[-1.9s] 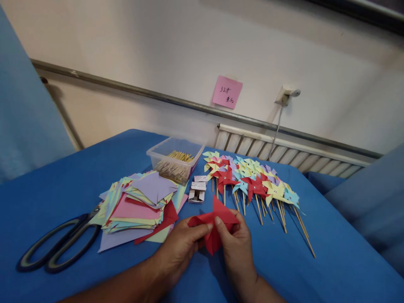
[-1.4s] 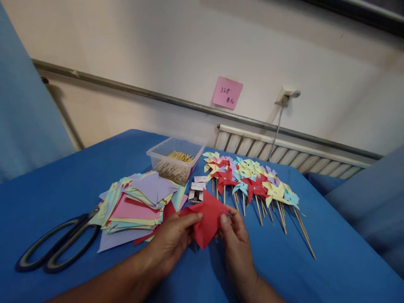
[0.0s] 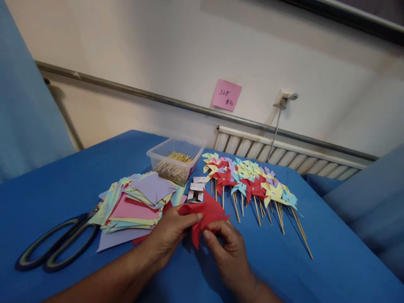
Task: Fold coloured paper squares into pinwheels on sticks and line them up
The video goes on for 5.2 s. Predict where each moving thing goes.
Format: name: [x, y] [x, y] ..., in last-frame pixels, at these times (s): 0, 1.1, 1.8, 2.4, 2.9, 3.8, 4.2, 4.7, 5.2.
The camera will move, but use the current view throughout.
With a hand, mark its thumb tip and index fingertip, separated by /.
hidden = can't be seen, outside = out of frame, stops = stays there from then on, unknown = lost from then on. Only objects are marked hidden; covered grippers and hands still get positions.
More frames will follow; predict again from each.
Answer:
red paper pinwheel without a stick: [205, 215] [207, 221] [207, 218] [213, 234] [211, 234] [211, 220] [201, 210] [203, 215] [205, 218]
left hand: [206, 215]/[208, 211] [209, 221]/[207, 223] [204, 218]/[208, 211] [209, 234]/[205, 234] [209, 232]/[204, 230] [211, 219]/[207, 219] [198, 205]/[201, 204] [202, 210]/[205, 208] [206, 217]/[204, 215]
right hand: [206, 234]/[203, 236] [208, 227]/[215, 237] [238, 210]/[226, 210] [215, 225]/[214, 224] [208, 229]/[211, 223] [219, 217]/[219, 212] [214, 224]/[211, 208] [210, 232]/[206, 225] [209, 230]/[209, 236]

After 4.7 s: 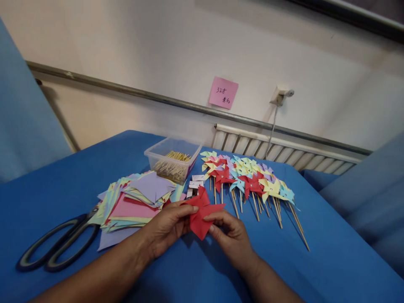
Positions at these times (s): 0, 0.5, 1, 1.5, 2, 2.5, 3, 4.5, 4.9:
red paper pinwheel without a stick: [201, 212] [204, 214] [208, 217] [209, 218] [209, 218] [208, 219] stops
left hand: [200, 207]/[203, 205] [205, 213]/[203, 212] [208, 219]/[198, 222] [210, 219]/[200, 224] [211, 221]/[201, 225] [211, 220]/[201, 226] [208, 218]/[201, 224] [212, 222]/[203, 225] [208, 218]/[197, 224]
right hand: [208, 228]/[204, 221] [207, 226]/[208, 231] [210, 220]/[215, 227] [212, 218]/[216, 225] [212, 217]/[216, 226] [211, 218]/[215, 226] [212, 218]/[220, 205] [209, 219]/[213, 214] [211, 217]/[211, 213]

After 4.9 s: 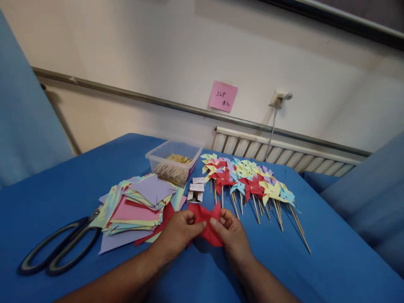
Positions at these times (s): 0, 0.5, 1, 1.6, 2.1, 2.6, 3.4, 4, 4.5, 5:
red paper pinwheel without a stick: [206, 222] [185, 193] [186, 196] [191, 199] [193, 201] [193, 203] [191, 200] [191, 201] [190, 199] [184, 193]
left hand: [209, 220]/[198, 227] [186, 193]/[186, 197] [189, 195]/[189, 198] [195, 198]/[194, 201] [197, 199]/[195, 201] [197, 201]/[194, 205] [195, 198]/[193, 202] [195, 199]/[194, 201] [192, 196]/[192, 199] [189, 193]/[188, 194]
right hand: [212, 219]/[213, 215] [200, 202]/[195, 199] [189, 197]/[191, 197] [192, 195]/[191, 195] unknown

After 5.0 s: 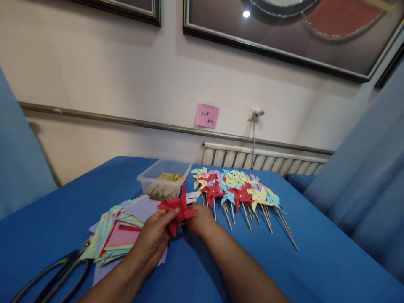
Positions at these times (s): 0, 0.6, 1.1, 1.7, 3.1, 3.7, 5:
red paper pinwheel without a stick: [179, 210] [178, 211] [178, 211] [186, 218] [193, 224] stops
left hand: [183, 210]/[182, 211] [183, 210]/[181, 211] [182, 211]/[181, 212] [188, 216]/[185, 225] [196, 221]/[190, 230] [196, 221]/[190, 231] [198, 223]/[192, 232]
right hand: [187, 220]/[183, 217] [184, 218]/[182, 216] [186, 215]/[185, 215] [207, 226]/[208, 228] [215, 234]/[211, 233] [218, 228]/[214, 226] [214, 227]/[212, 230]

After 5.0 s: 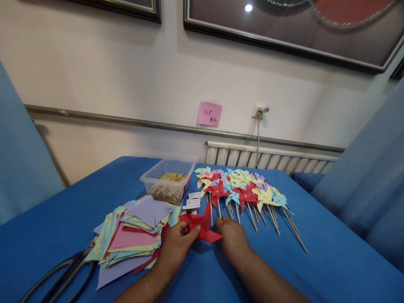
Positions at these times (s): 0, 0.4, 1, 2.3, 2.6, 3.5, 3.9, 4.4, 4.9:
red paper pinwheel without a stick: [200, 226] [200, 226] [201, 223] [211, 213] stops
left hand: [202, 225]/[196, 233] [203, 224]/[196, 232] [204, 222]/[196, 231] [212, 215]/[210, 221] [214, 217]/[209, 226] [215, 219]/[212, 224] [215, 222]/[212, 226] [215, 221]/[212, 228] [215, 221]/[213, 224]
right hand: [218, 228]/[217, 230] [224, 229]/[219, 231] [226, 229]/[218, 228] [221, 221]/[217, 222] [220, 219]/[218, 221] [221, 222]/[217, 225] stops

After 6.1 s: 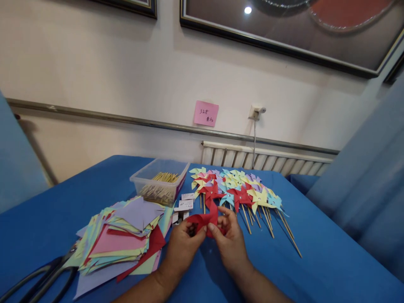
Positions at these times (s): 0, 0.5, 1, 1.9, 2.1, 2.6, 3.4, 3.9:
red paper pinwheel without a stick: [206, 220] [206, 224] [207, 224] [207, 225] [208, 225] [207, 216] [201, 217] [206, 231]
left hand: [208, 227]/[208, 224] [207, 229]/[207, 226] [206, 229]/[206, 231] [209, 227]/[203, 234] [210, 227]/[205, 229] [209, 232]/[209, 223] [201, 221]/[199, 227] [209, 231]/[203, 237]
right hand: [210, 224]/[217, 210] [210, 227]/[209, 227] [210, 228]/[208, 227] [208, 226]/[207, 223] [208, 226]/[207, 223] [215, 227]/[209, 226] [210, 237]/[201, 226] [217, 231]/[209, 228]

